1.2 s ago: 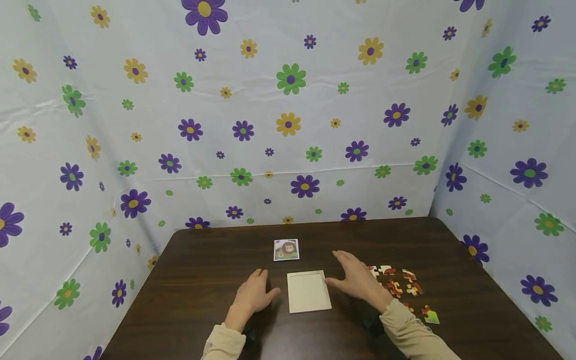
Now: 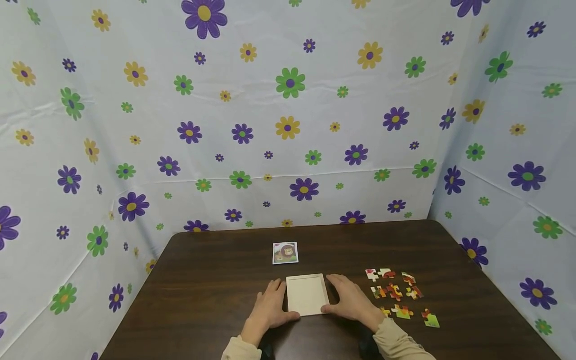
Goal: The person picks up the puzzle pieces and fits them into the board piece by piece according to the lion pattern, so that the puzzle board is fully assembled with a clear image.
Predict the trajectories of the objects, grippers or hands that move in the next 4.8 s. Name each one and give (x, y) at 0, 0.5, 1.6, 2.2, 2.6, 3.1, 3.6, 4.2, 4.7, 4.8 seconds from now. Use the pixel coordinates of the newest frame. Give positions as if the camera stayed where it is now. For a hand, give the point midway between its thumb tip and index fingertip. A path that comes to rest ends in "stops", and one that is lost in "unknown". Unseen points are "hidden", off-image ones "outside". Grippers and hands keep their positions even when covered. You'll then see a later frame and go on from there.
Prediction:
right hand: (325, 296) (321, 301) (319, 304) (320, 303) (321, 299) (325, 293) (331, 292) (335, 287) (341, 283) (342, 282)

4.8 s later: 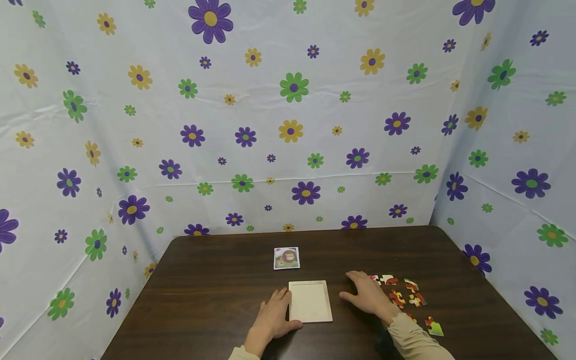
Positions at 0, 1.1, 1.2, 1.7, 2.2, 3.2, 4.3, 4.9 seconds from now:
right hand: (344, 288) (364, 280) (365, 280) (370, 281) (371, 282) (374, 284) (375, 282) (373, 275)

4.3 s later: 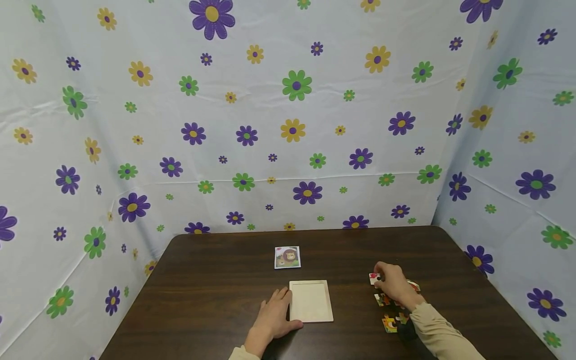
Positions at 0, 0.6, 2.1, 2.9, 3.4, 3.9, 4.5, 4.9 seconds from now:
white corner puzzle piece with pink mark: (374, 278) (373, 276) (340, 272) (329, 276) (323, 280) (320, 282) (312, 286) (308, 288)
right hand: (377, 282) (375, 276) (343, 271) (331, 275) (325, 280) (321, 281) (313, 284) (309, 285)

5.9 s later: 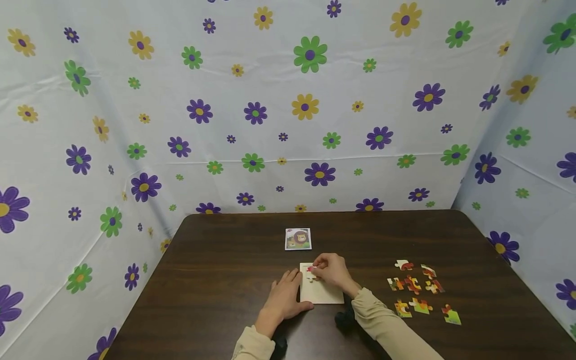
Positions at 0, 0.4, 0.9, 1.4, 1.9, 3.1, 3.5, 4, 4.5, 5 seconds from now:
right hand: (313, 271) (311, 270) (309, 270) (311, 269) (311, 270) (311, 274) (311, 273) (328, 264) (359, 262) (370, 263)

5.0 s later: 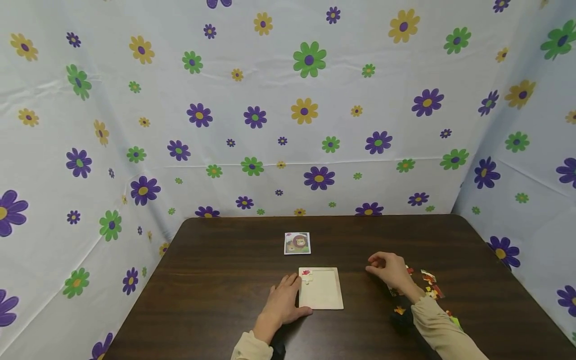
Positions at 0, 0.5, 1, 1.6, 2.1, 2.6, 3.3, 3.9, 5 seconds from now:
white and reddish-brown edge puzzle piece: (409, 269) (409, 269) (409, 269) (404, 268) (404, 269) (403, 269) (397, 270) (380, 266) (336, 269)
right hand: (370, 268) (376, 268) (392, 267) (407, 271) (409, 274) (408, 275) (403, 270) (381, 265) (337, 268)

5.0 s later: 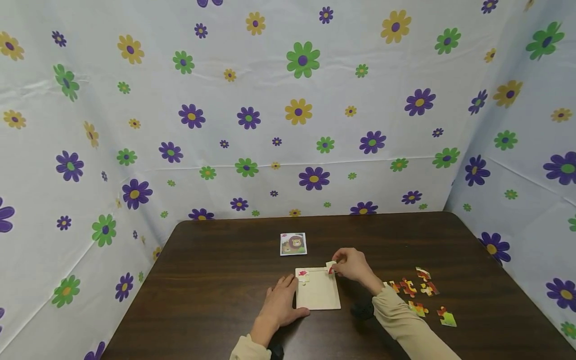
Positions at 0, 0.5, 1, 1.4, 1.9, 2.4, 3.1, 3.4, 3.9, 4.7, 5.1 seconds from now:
white and reddish-brown edge puzzle piece: (332, 268) (326, 270) (316, 274) stops
right hand: (333, 268) (326, 271) (318, 274) (316, 276) (317, 277) stops

